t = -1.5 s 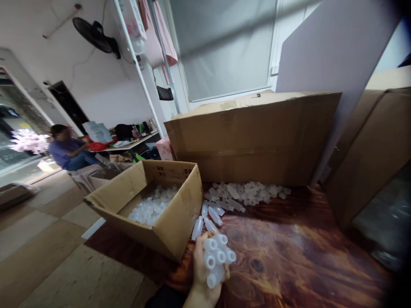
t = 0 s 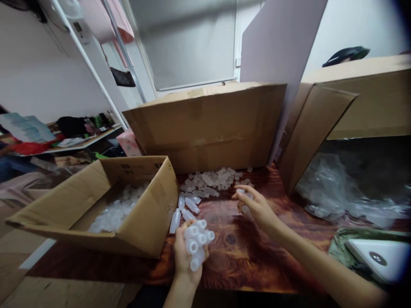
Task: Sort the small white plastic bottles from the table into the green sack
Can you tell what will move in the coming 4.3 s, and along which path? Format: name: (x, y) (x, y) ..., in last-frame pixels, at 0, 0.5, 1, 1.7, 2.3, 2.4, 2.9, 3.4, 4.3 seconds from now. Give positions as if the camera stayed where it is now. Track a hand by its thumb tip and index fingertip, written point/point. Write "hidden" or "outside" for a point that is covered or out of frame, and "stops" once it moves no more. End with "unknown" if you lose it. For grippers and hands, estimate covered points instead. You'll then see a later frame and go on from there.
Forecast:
bunch of small white plastic bottles: (197, 241) (200, 243) (202, 246) (205, 250) (207, 254) (209, 259) (205, 260) (201, 250) (202, 254)
handful of small translucent caps: (244, 204) (234, 225) (227, 231) hidden hidden hidden hidden (233, 246) hidden
right hand: (239, 191)/(237, 189) (222, 215)/(219, 211) (215, 229)/(212, 223) (222, 239)/(215, 233) (236, 246)/(219, 235) (240, 245)/(221, 235) (223, 247)/(218, 242) (221, 243)/(225, 245) (226, 261)/(216, 251)

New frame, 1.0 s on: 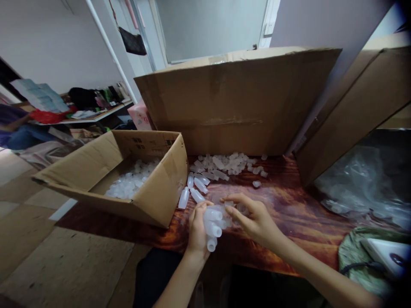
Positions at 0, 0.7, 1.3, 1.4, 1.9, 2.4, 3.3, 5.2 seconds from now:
bunch of small white plastic bottles: (211, 222) (214, 226) (216, 230) (217, 234) (215, 235) (210, 225) (211, 229) hidden
handful of small translucent caps: (239, 212) hidden hidden hidden hidden (242, 227) hidden hidden
right hand: (227, 208)/(223, 202) (233, 219)/(226, 213) (246, 227)/(230, 215) (251, 227)/(232, 215) (234, 227)/(228, 221) (231, 222)/(234, 224) (235, 239)/(225, 228) unknown

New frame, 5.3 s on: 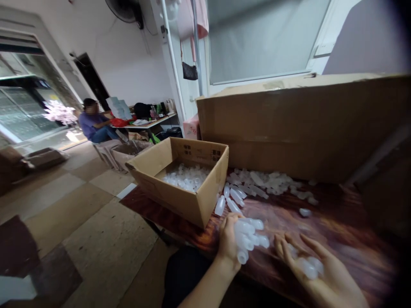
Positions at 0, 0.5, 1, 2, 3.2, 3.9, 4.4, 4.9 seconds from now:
bunch of small white plastic bottles: (248, 237) (252, 236) (259, 241) (260, 255) (268, 265) (269, 257) (260, 245) (261, 242)
handful of small translucent caps: (309, 266) (305, 291) outside (298, 276) hidden hidden (316, 306) (303, 276)
left hand: (236, 214)/(241, 219) (242, 213)/(247, 218) (247, 218)/(254, 223) (254, 241)/(257, 233) (260, 235)/(265, 242) (258, 235)/(263, 232) (245, 222)/(251, 224) (244, 220)/(251, 221)
right hand: (293, 241)/(287, 235) (285, 265)/(280, 260) (297, 298)/(286, 304) (268, 269)/(277, 267) (291, 284)/(281, 263) (288, 266)/(282, 260) (298, 264)/(296, 273) (290, 264)/(284, 259)

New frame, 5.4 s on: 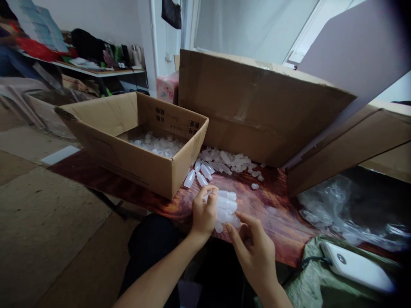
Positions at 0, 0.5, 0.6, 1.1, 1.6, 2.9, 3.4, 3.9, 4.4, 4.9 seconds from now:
left hand: (213, 190)/(218, 193) (217, 192)/(222, 198) (218, 193)/(223, 198) (218, 194)/(222, 200) (220, 197)/(223, 196) (212, 190)/(216, 193) (211, 191)/(216, 195) (215, 193)/(219, 199) stops
right hand: (231, 226)/(235, 218) (240, 229)/(233, 220) (242, 229)/(234, 222) (239, 250)/(240, 232) (237, 220)/(235, 245) (238, 218)/(234, 209) (235, 220)/(229, 211) (233, 222)/(232, 218) (232, 221)/(232, 223) (236, 217)/(240, 222)

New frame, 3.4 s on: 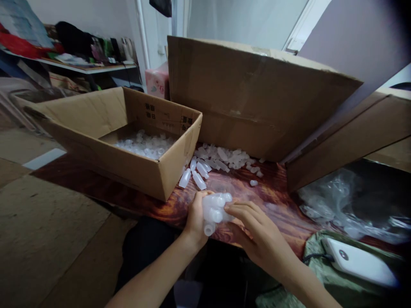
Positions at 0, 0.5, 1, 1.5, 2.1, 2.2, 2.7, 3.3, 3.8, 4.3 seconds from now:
bunch of small white plastic bottles: (215, 210) (218, 214) (217, 213) (219, 213) (218, 210) (216, 211) (214, 209) (212, 200) (213, 201) (217, 207)
small translucent cap: (254, 183) (254, 183) (254, 183) (254, 183) (254, 183) (254, 183) (254, 183) (240, 202) hidden hidden
left hand: (206, 191)/(212, 196) (210, 193)/(215, 199) (212, 194)/(217, 202) (211, 193)/(217, 200) (211, 192)/(215, 200) (209, 191)/(213, 198) (207, 192)/(211, 194) (198, 185)/(204, 185) (199, 186)/(206, 186) (203, 189)/(210, 188)
right hand: (231, 222)/(225, 214) (229, 225)/(228, 220) (228, 225)/(228, 226) (232, 221)/(237, 224) (226, 218)/(230, 220) (223, 217)/(230, 220) (223, 223)/(224, 226) (240, 204)/(236, 198) (218, 230)/(209, 223) (215, 249)/(219, 226)

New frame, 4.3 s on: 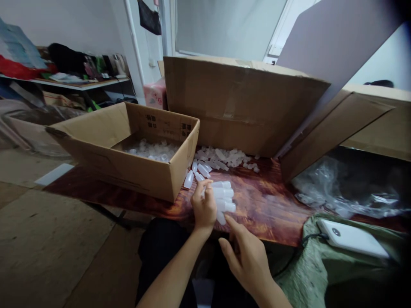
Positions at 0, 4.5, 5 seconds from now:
group of small white plastic bottles: (196, 175) (169, 238) (186, 234)
left hand: (208, 185)/(214, 184) (163, 217)/(173, 219) (174, 215)/(182, 216)
right hand: (224, 234)/(226, 216) (209, 181)/(203, 176) (190, 235)/(185, 237)

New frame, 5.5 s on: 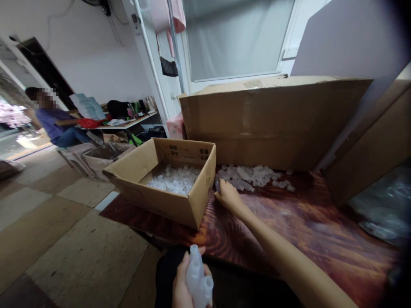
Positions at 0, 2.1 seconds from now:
group of small white plastic bottles: (198, 278) outside
left hand: (189, 250)/(202, 250) outside
right hand: (212, 189)/(214, 184) outside

